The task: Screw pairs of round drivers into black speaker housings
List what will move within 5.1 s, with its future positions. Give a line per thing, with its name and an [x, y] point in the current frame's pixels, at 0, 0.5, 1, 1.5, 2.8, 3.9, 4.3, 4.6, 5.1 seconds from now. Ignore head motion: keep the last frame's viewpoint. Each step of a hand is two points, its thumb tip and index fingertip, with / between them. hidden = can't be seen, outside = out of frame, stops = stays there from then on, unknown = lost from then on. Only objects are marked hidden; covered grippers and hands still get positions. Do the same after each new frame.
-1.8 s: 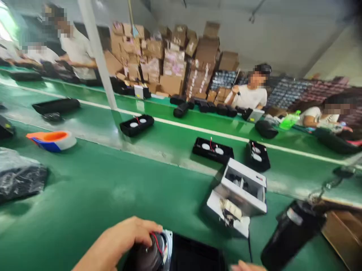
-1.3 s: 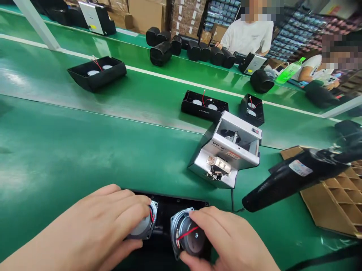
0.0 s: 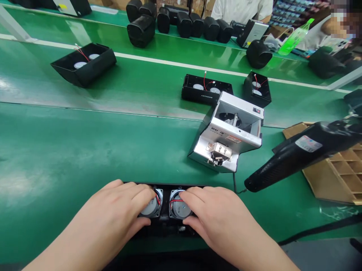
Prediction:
left hand: [139, 215]/[150, 209] [136, 210]/[155, 203] [133, 205]/[159, 202] [135, 206]/[159, 202] [139, 204]/[159, 203] [140, 206]/[159, 206] [138, 209]/[158, 208] [133, 215]/[152, 207] [97, 227]/[96, 183]
right hand: [189, 220]/[180, 200] [188, 221]/[179, 201] [187, 220]/[178, 199] [188, 217]/[177, 198] [187, 220]/[179, 200] [190, 217]/[178, 199] [189, 217]/[178, 199] [189, 215]/[177, 199] [197, 211]/[181, 199]

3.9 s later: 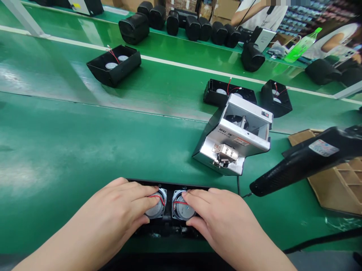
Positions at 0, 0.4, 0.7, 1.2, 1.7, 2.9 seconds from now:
black speaker housing: [169, 211] [169, 211] [169, 211] [168, 213] [161, 212] [170, 211]
left hand: [143, 203]/[163, 205] [141, 206]/[162, 207] [136, 212]/[156, 205] [100, 222]/[100, 178] [112, 236]/[120, 185] [142, 209]/[155, 194]
right hand: [192, 218]/[181, 199] [191, 218]/[181, 199] [192, 216]/[180, 199] [199, 213]/[183, 199] [200, 213]/[185, 201] [190, 219]/[182, 198]

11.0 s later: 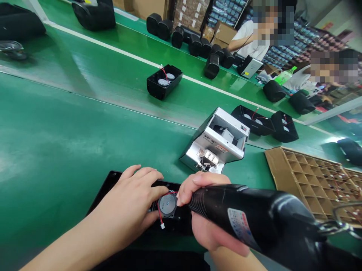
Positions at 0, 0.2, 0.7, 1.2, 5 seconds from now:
black speaker housing: [144, 205] [146, 204] [158, 184] [147, 202] [34, 186]
round silver speaker driver: [167, 204] [167, 205] [167, 202] [168, 203] [155, 205]
black electric screwdriver: hidden [283, 206] [321, 148] hidden hidden
left hand: [157, 208]/[169, 198] [154, 208]/[169, 198] [151, 202]/[168, 195] [158, 207]/[170, 197] [115, 233]/[115, 171]

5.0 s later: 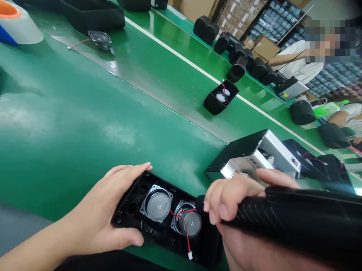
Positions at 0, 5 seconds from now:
left hand: [143, 241]/[149, 167] [139, 212]/[143, 165]

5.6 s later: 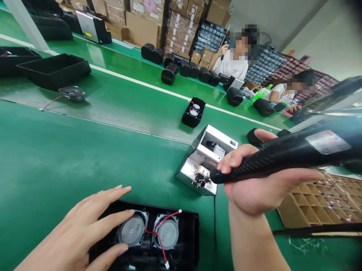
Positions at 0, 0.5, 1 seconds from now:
black electric screwdriver: [286, 154] [285, 163] [281, 163]
right hand: [328, 159]/[253, 133] [358, 189]/[250, 138] [317, 184]/[236, 143]

